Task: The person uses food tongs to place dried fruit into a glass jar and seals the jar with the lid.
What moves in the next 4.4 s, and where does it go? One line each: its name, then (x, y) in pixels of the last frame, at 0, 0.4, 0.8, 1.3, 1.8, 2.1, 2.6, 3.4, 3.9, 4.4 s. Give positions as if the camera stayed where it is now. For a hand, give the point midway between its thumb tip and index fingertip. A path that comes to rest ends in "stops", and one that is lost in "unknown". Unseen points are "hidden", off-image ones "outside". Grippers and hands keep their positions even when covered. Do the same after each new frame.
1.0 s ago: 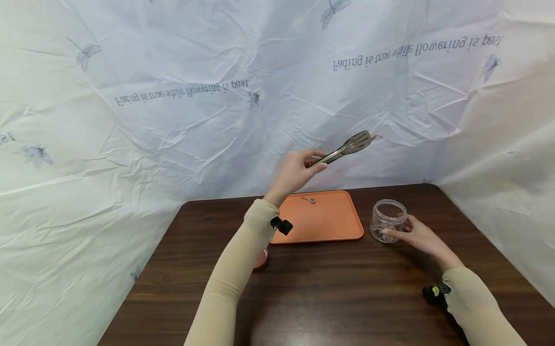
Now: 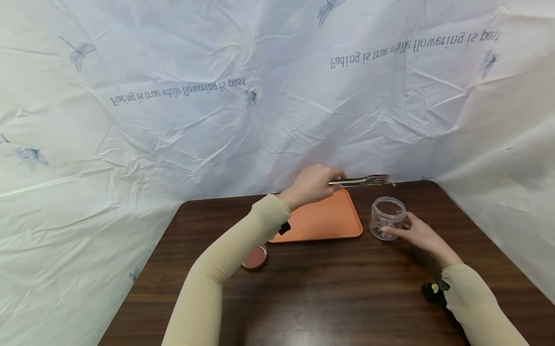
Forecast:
metal food tongs: (357, 181) (361, 185) (367, 191) (367, 190) (358, 193) (354, 191) (339, 166) (296, 126) (300, 152) (300, 175)
small dried fruit piece: (391, 183) (396, 189) (401, 200) hidden hidden hidden hidden hidden hidden hidden
left hand: (348, 185) (354, 187) (362, 191) (361, 193) (361, 186) (360, 183) (341, 158) (291, 136) (295, 158) (297, 181)

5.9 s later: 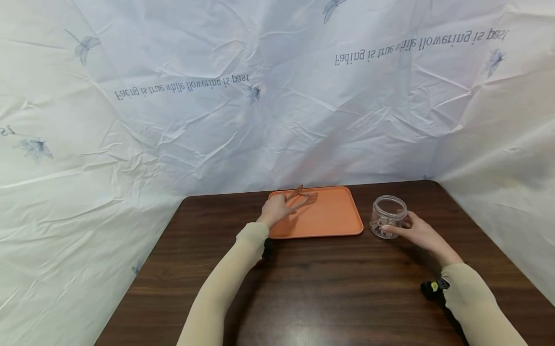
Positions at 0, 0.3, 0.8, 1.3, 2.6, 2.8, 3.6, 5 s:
metal food tongs: (297, 200) (291, 203) (291, 202) (294, 202) (296, 204) (295, 203) (288, 183) (333, 148)
small dried fruit piece: (308, 196) (308, 196) (308, 196) (308, 196) (308, 198) (308, 198) (302, 175) (351, 135)
left hand: (294, 208) (290, 210) (290, 210) (293, 213) (294, 211) (293, 212) (288, 190) (331, 155)

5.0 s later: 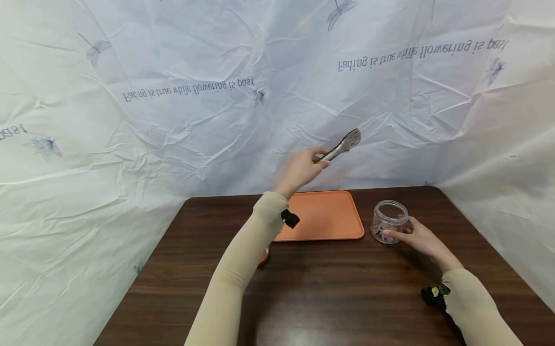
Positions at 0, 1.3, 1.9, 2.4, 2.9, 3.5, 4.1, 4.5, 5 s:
metal food tongs: (335, 152) (376, 190) (381, 200) (383, 202) (386, 207) (384, 208) (386, 208) (384, 201) (355, 184)
small dried fruit piece: (353, 138) (397, 182) (400, 193) (403, 196) (405, 201) (403, 203) hidden hidden hidden
left hand: (333, 158) (374, 198) (376, 208) (378, 210) (379, 215) (379, 216) (379, 217) (375, 209) (350, 191)

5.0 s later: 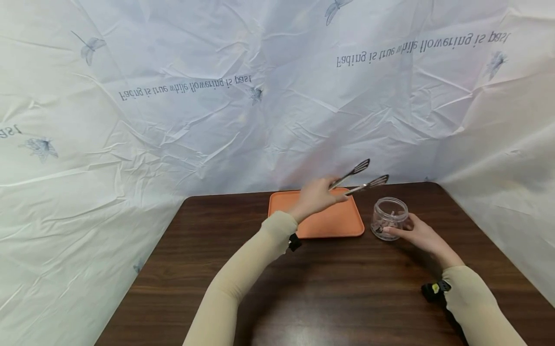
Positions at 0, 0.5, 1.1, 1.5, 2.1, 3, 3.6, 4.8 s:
metal food tongs: (355, 182) (300, 169) (228, 175) (215, 187) (220, 207) (224, 210) (224, 211) (222, 215)
clear glass jar: (389, 219) (389, 219) (390, 219) (390, 219) (389, 219) (389, 219) (391, 221) (360, 243)
left hand: (349, 188) (297, 174) (226, 181) (211, 193) (216, 213) (221, 217) (223, 218) (240, 221)

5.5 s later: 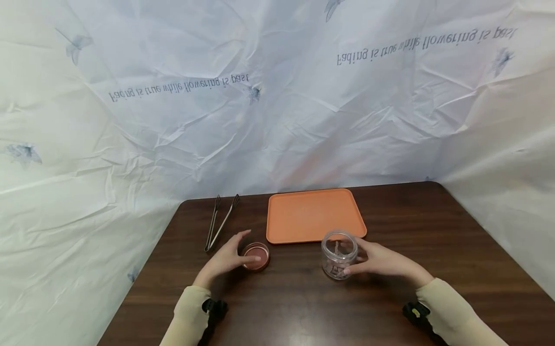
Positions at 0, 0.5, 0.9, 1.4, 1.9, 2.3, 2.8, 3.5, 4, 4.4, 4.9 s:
clear glass jar: (339, 256) (328, 255) (327, 256) (327, 256) (327, 257) (327, 256) (327, 258) (327, 257) (328, 260) stops
reddish-brown jar lid: (255, 256) (255, 253) (256, 254) (260, 251) (264, 246) (279, 242) (292, 245) (303, 233) (325, 237) (332, 245) (329, 246)
left hand: (255, 245) (257, 251) (258, 255) (261, 252) (266, 247) (283, 245) (297, 248) (313, 233) (338, 239) (348, 250) (342, 249)
right hand: (347, 252) (336, 252) (334, 253) stops

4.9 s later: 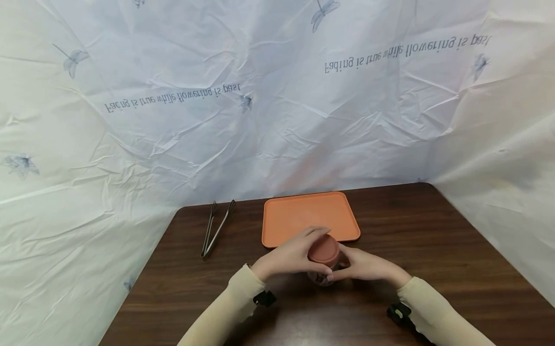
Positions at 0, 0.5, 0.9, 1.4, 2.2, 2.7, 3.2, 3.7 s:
clear glass jar: (323, 265) (322, 266) (321, 266) (321, 267) (321, 267) (321, 268) (318, 279) (316, 285)
reddish-brown jar lid: (323, 249) (321, 248) (321, 249) (321, 249) (320, 249) (320, 251) (316, 261) (314, 267)
left hand: (335, 252) (320, 249) (315, 251) (324, 249) (315, 251) (317, 256) (322, 265) (319, 270)
right hand: (327, 260) (327, 261) (327, 260) (326, 261) (326, 260) (326, 261) (322, 273) (320, 277)

